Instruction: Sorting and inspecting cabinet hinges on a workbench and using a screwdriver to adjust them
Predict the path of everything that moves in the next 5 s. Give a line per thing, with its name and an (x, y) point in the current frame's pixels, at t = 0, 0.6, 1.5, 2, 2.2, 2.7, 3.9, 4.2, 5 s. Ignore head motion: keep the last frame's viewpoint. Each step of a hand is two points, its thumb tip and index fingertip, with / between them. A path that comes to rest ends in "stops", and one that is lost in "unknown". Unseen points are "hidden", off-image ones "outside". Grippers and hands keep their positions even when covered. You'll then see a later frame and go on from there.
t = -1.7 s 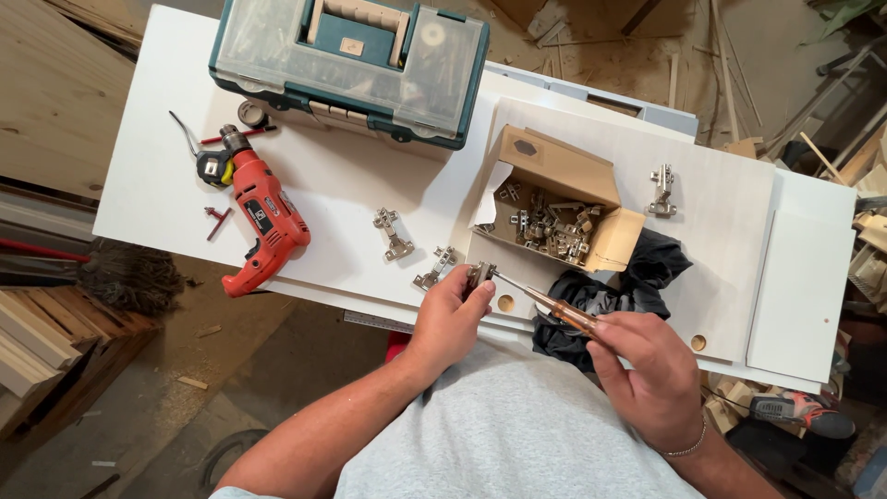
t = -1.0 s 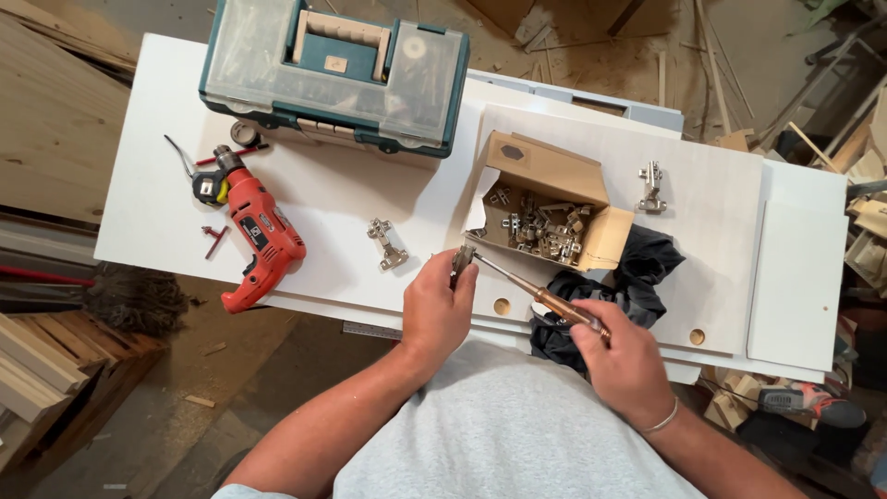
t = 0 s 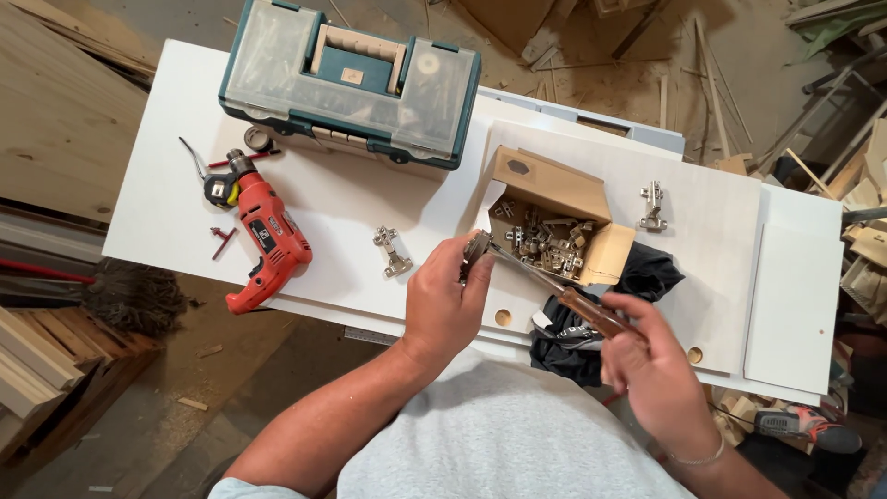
wooden-handled screwdriver: (568, 297) (569, 293) (571, 285) (546, 290) (552, 287) (558, 287) (557, 305) (549, 308) (549, 326)
metal cabinet hinge: (475, 251) (475, 258) (480, 259) (465, 249) (466, 250) (464, 261) (456, 285) (450, 314) (455, 318)
left hand: (486, 257)/(482, 244) (486, 263)/(480, 279) (490, 268)/(484, 266) (477, 250)/(473, 245) (476, 254)/(475, 244) (477, 264)/(472, 257) (440, 261)/(474, 253) (454, 263)/(472, 293) (465, 272)/(481, 302)
right hand: (618, 334)/(603, 303) (605, 337)/(631, 301) (615, 297)/(619, 298) (588, 313)/(576, 307) (584, 329)/(604, 300) (597, 300)/(594, 303) (588, 335)/(578, 302) (578, 340)/(570, 305) (586, 356)/(575, 327)

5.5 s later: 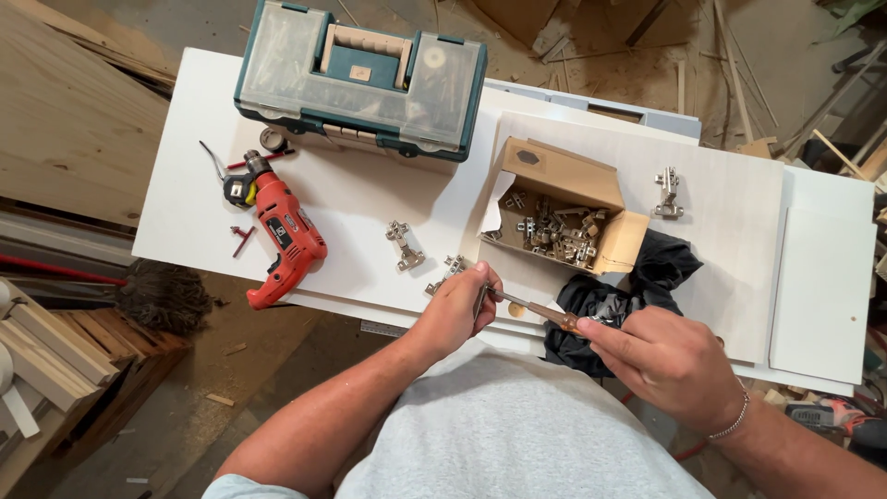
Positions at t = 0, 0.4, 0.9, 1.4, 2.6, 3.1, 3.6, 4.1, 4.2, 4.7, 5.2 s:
wooden-handled screwdriver: (557, 317) (569, 306) (569, 304) (573, 307) (574, 308) (575, 306) (572, 311) (574, 310) (568, 311) stops
metal cabinet hinge: (481, 301) (477, 296) (464, 295) (472, 300) (478, 296) (477, 288) (479, 288) (473, 289) (475, 290) (472, 289) (464, 288)
left hand: (481, 264)/(497, 301) (475, 252)/(495, 286) (457, 243)/(483, 274) (458, 245)/(489, 280) (467, 246)/(493, 284) (470, 237)/(492, 276) (471, 236)/(495, 276) (468, 235)/(489, 280) (470, 236)/(492, 284) (468, 234)/(488, 282) (460, 234)/(479, 277)
right hand: (600, 340)/(582, 322) (599, 336)/(590, 299) (622, 303)/(607, 298) (625, 303)/(610, 301) (631, 317)/(610, 300) (622, 323)/(599, 302) (626, 323)/(613, 310) (619, 331)/(596, 303) (612, 341)/(597, 315) (611, 330)/(596, 317) (613, 331)/(591, 328)

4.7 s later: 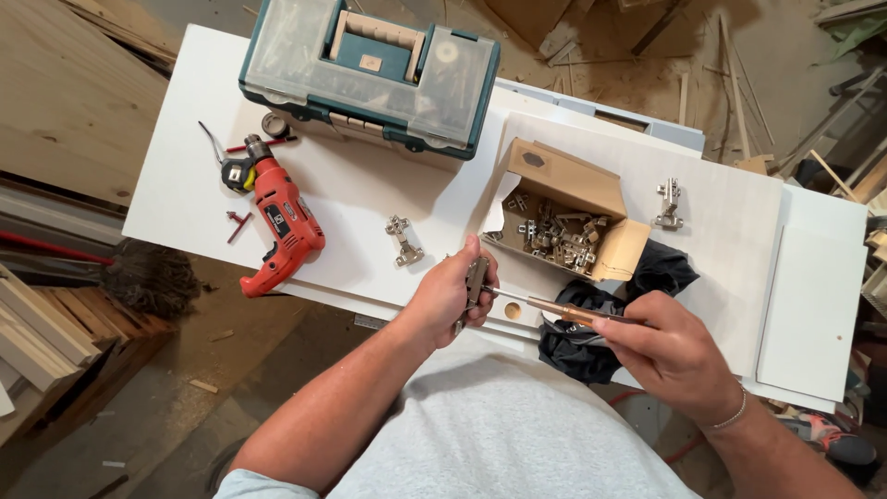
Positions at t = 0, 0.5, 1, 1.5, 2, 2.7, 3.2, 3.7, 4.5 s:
left hand: (473, 233)/(490, 283) (464, 232)/(481, 277) (465, 233)/(481, 276) (470, 232)/(485, 275) (472, 230)/(488, 272) (476, 235)/(496, 276) (486, 243)/(499, 280) (490, 256)/(503, 296) (471, 236)/(510, 274)
right hand: (611, 337)/(597, 323) (613, 338)/(592, 334) (609, 340)/(613, 313) (609, 323)/(593, 297) (624, 306)/(595, 307) (611, 336)/(611, 305) (611, 337)/(613, 315) (607, 352)/(604, 321) (606, 325)/(589, 306)

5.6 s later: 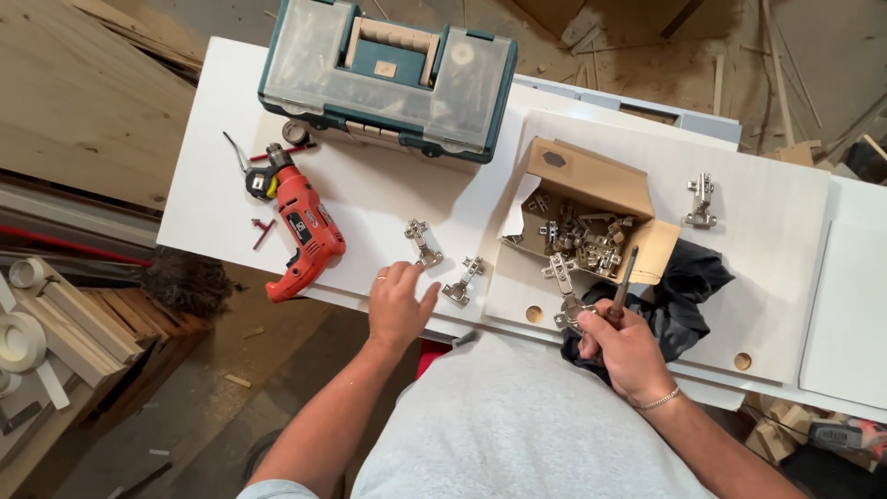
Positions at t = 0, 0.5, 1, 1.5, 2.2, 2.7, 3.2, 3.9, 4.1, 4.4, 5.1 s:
wooden-handled screwdriver: (621, 294) (604, 290) (567, 296) (474, 248) (552, 316) (607, 325) (631, 310) (701, 291) (704, 288) (702, 288) (690, 291)
metal cabinet hinge: (567, 291) (551, 290) (523, 292) (446, 252) hidden hidden (406, 237) stops
metal cabinet hinge: (464, 280) (457, 239) (396, 243) (378, 248) stops
left hand: (437, 286)/(422, 270) (463, 249)/(447, 249) (402, 237)/(391, 237) (434, 257)/(424, 236) (455, 232)/(443, 217) (458, 242)/(441, 221) (492, 243)/(479, 220) (564, 222)/(580, 212) (558, 221)/(569, 213) (559, 223)/(559, 220) (590, 271)/(599, 273)
right hand: (580, 313)/(583, 336) (566, 311)/(569, 332) (539, 313)/(549, 332) (459, 267)/(465, 279) (547, 329)/(549, 320) (612, 333)/(614, 324) (635, 319)/(640, 309) (703, 305)/(706, 288) (702, 303)/(709, 286) (702, 302)/(709, 287) (694, 306)/(702, 289)

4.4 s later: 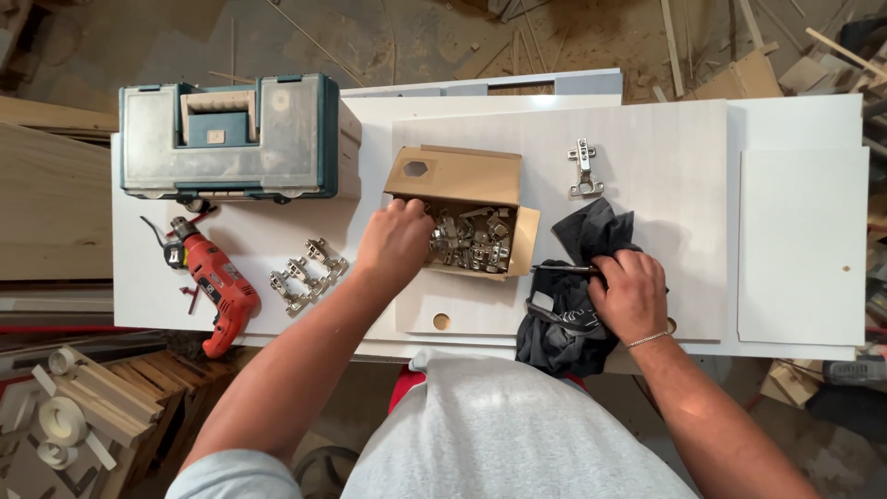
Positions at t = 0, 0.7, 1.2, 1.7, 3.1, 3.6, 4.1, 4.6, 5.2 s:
wooden-handled screwdriver: (582, 269) (580, 272) (655, 227) (641, 247) stops
metal cabinet hinge: hidden (442, 265) (454, 279) (443, 283) (394, 288) (412, 285) (394, 309) (380, 292) (379, 314)
black printed cloth: (578, 291) (578, 291) (578, 291) (581, 296) (460, 313) (444, 320) (431, 323) (408, 323) (391, 340)
left hand: (418, 239)/(420, 234) (428, 288)/(447, 286) (434, 298)/(448, 296) (424, 296)/(437, 303) (430, 369)/(448, 338) (397, 317)/(403, 298) (389, 349)/(406, 331) (395, 347)/(404, 328) (388, 350)/(391, 338)
right hand: (596, 279)/(599, 263) (596, 283)/(598, 265) (652, 244)/(667, 243) (604, 264)/(619, 254) (472, 300)/(448, 301) (461, 334)/(444, 341) (417, 341)/(412, 353) (391, 345)/(396, 360) (384, 327)/(395, 347)

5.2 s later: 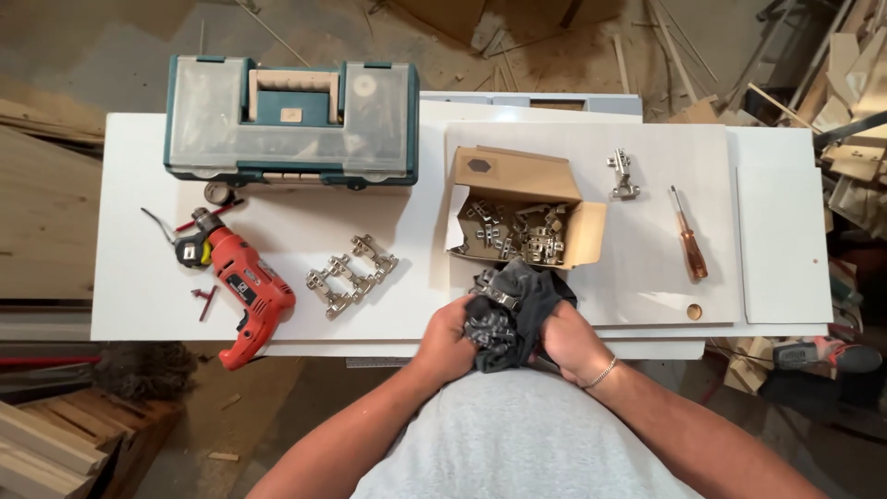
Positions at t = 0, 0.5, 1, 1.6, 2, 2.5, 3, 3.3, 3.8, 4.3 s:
metal cabinet hinge: (374, 255) (374, 255) (374, 255) (374, 255) (374, 255) (374, 255) (374, 255) (374, 255) (384, 244) (472, 288)
metal cabinet hinge: (496, 290) (498, 293) (499, 296) (510, 318) (522, 332) (519, 330) (521, 317) (503, 320) (514, 283) (528, 259)
black printed cloth: (516, 313) (524, 303) (537, 295) (514, 301) (519, 307) (553, 308) (518, 316) (511, 324) stops
left hand: (499, 328)/(501, 316) (516, 336)/(509, 306) (501, 313)/(504, 320) (514, 329)/(498, 338) (524, 342)/(503, 353) (519, 342)/(511, 330) (498, 316)/(503, 321) (488, 305)/(496, 315) (378, 255)/(375, 243) (463, 249)/(477, 289)
right hand: (517, 298)/(523, 318) (521, 295)/(532, 318) (530, 310)/(547, 334) (531, 319)/(533, 304) (540, 311)/(529, 314) (582, 312)/(569, 314) (565, 321)/(562, 292) (526, 329)/(528, 319) (555, 290)/(546, 298) (545, 265)/(542, 257)

